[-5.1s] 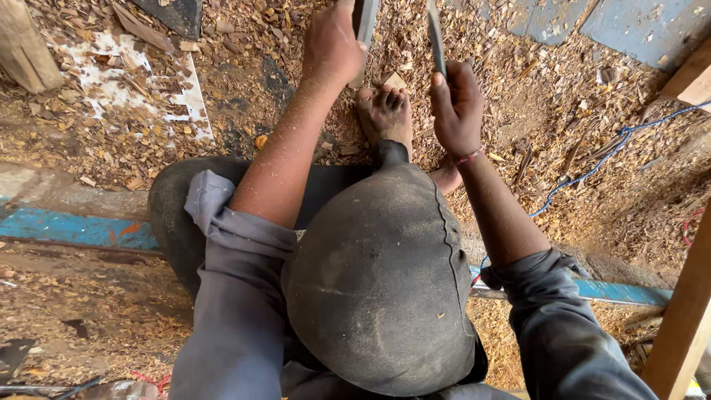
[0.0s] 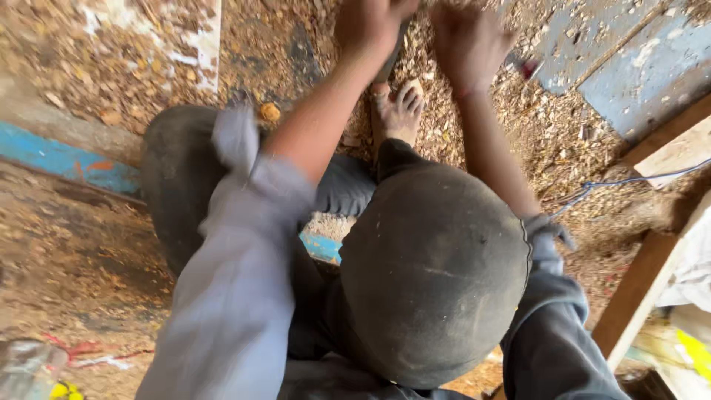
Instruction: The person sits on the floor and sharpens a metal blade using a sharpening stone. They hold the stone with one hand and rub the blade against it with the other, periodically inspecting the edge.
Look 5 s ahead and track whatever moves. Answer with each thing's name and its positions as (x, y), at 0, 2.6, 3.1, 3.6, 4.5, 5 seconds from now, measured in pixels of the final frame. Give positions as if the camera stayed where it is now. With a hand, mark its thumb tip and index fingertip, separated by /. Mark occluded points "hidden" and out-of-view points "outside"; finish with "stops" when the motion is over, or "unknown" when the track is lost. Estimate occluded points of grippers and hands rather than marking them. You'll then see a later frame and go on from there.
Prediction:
long grey sharpening stone: (393, 47) hidden hidden (393, 57) (388, 63) (388, 55)

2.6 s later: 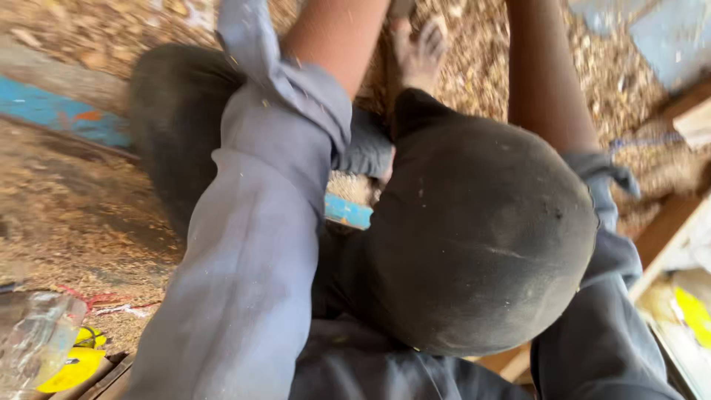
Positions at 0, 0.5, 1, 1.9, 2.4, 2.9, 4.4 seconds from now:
flat metal blade: hidden hidden hidden hidden outside (593, 24) hidden
long grey sharpening stone: hidden hidden (404, 16) (399, 24) (402, 12) outside hidden

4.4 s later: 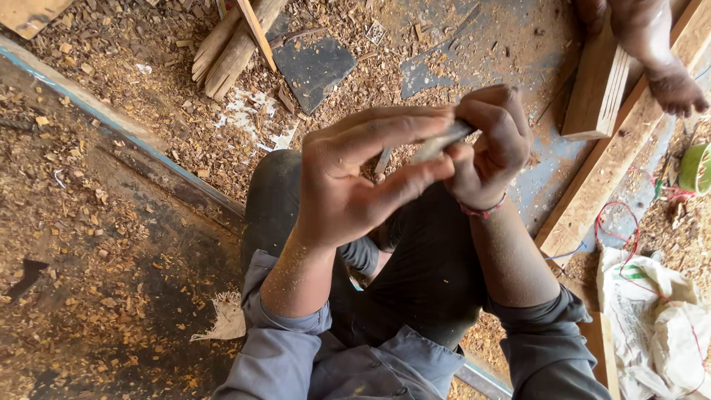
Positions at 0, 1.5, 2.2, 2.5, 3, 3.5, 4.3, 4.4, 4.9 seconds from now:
flat metal blade: (447, 138) (515, 74) (493, 82) (498, 81) (493, 82) (493, 82) (486, 82) (468, 88) (440, 117)
left hand: (435, 171)/(432, 136) (491, 137)/(466, 40) (482, 139)/(459, 39) (486, 148)/(470, 53) (485, 138)/(460, 48) (477, 138)/(459, 55) (460, 118)/(429, 26) (455, 109)/(427, 26) (432, 115)/(426, 49)
right hand: (450, 145)/(456, 112) (509, 96)/(523, 77) (486, 107)/(509, 82) (493, 102)/(508, 85) (492, 105)/(504, 84) (493, 104)/(505, 83) (499, 108)/(485, 87) (494, 104)/(473, 84) (465, 107)/(444, 102)

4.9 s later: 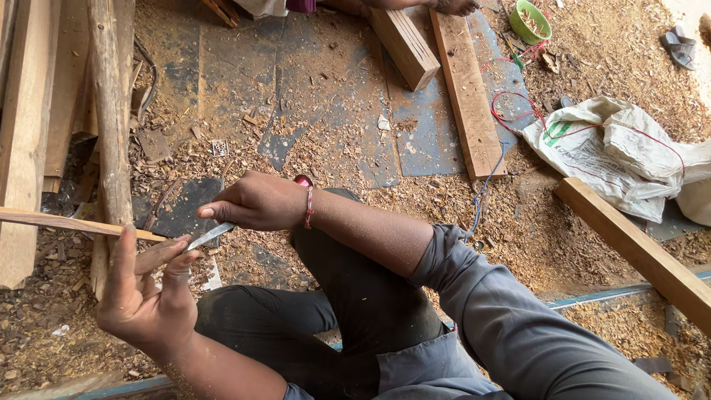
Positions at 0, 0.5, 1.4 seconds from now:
left hand: (184, 247)/(132, 231) (169, 245)/(136, 228) (175, 245)/(152, 230)

